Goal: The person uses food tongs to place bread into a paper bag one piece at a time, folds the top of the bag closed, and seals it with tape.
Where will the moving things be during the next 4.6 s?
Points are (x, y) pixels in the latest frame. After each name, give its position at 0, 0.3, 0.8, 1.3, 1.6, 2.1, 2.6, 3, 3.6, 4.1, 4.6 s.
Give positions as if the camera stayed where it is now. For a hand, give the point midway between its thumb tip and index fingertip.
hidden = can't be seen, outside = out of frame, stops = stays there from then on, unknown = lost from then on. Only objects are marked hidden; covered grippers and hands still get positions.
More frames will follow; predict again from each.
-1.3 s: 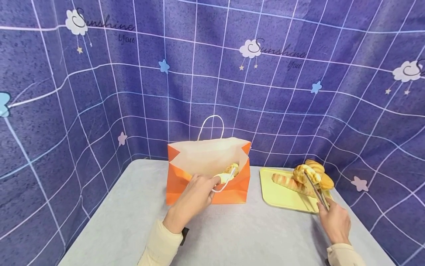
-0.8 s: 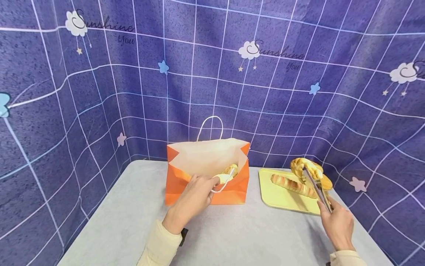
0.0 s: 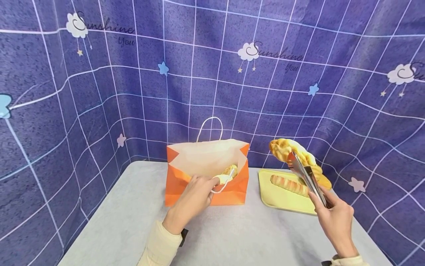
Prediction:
metal food tongs: (309, 178) (299, 175) (276, 172) (251, 167) (239, 167) (238, 162) (264, 160) (294, 166) (311, 180) (322, 185) (323, 186)
braided yellow bread: (292, 154) (279, 150) (254, 148) (229, 150) (217, 153) (208, 166) stops
right hand: (308, 189) (301, 188) (280, 184) (254, 178) (242, 177) (240, 173) (265, 172) (294, 177) (310, 188) (322, 193) (324, 194)

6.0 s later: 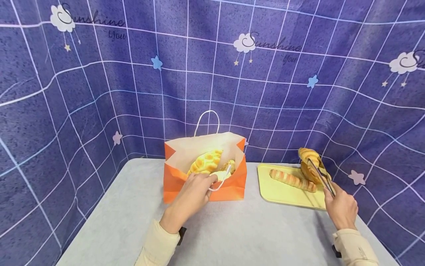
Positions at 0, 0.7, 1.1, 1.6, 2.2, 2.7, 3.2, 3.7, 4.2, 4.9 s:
metal food tongs: (321, 177) (313, 168) (295, 166) (272, 167) (248, 165) (241, 166) (255, 167) (290, 168) (312, 178) (331, 187)
striped croissant: (310, 157) (291, 139) (264, 134) (237, 137) (216, 142) (208, 166) hidden hidden hidden hidden
right hand: (323, 186) (312, 176) (296, 176) (274, 178) (251, 175) (245, 176) (259, 177) (292, 179) (315, 188) (336, 197)

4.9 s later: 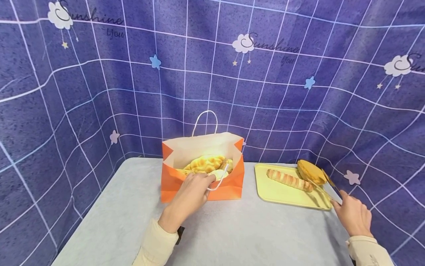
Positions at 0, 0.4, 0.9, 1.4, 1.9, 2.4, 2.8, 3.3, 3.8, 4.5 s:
metal food tongs: (327, 187) (328, 189) (325, 188) (324, 186) (325, 187) (318, 171) (311, 167) (295, 164) (269, 165) (243, 171)
oval golden bread loaf: (311, 172) (311, 172) (311, 172) (311, 171) (309, 169) (299, 149) (285, 138) (264, 131) (233, 135) (211, 161)
right hand: (332, 196) (331, 198) (327, 200) (329, 202) (330, 201) (322, 185) (313, 178) (300, 176) (274, 175) (249, 180)

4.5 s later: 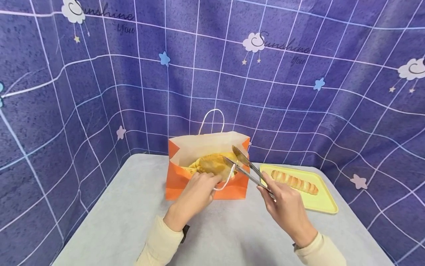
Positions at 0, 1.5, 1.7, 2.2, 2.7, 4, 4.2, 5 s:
metal food tongs: (251, 171) (308, 174) (310, 177) (316, 185) (314, 187) (310, 185) stops
right hand: (257, 180) (312, 185) (314, 186) (319, 192) (318, 194) (314, 189) (309, 191) (314, 191)

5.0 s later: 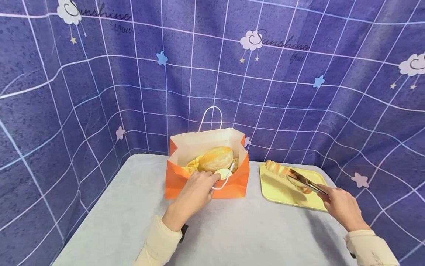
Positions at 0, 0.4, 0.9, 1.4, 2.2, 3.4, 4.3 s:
metal food tongs: (308, 183) (300, 171) (275, 159) (251, 150) (240, 153) (284, 191) (282, 215)
long striped baguette: (288, 177) (275, 159) (248, 144) (222, 137) (208, 164) stops
right hand: (314, 190) (308, 181) (287, 169) (264, 162) (246, 162) (289, 197) (289, 223)

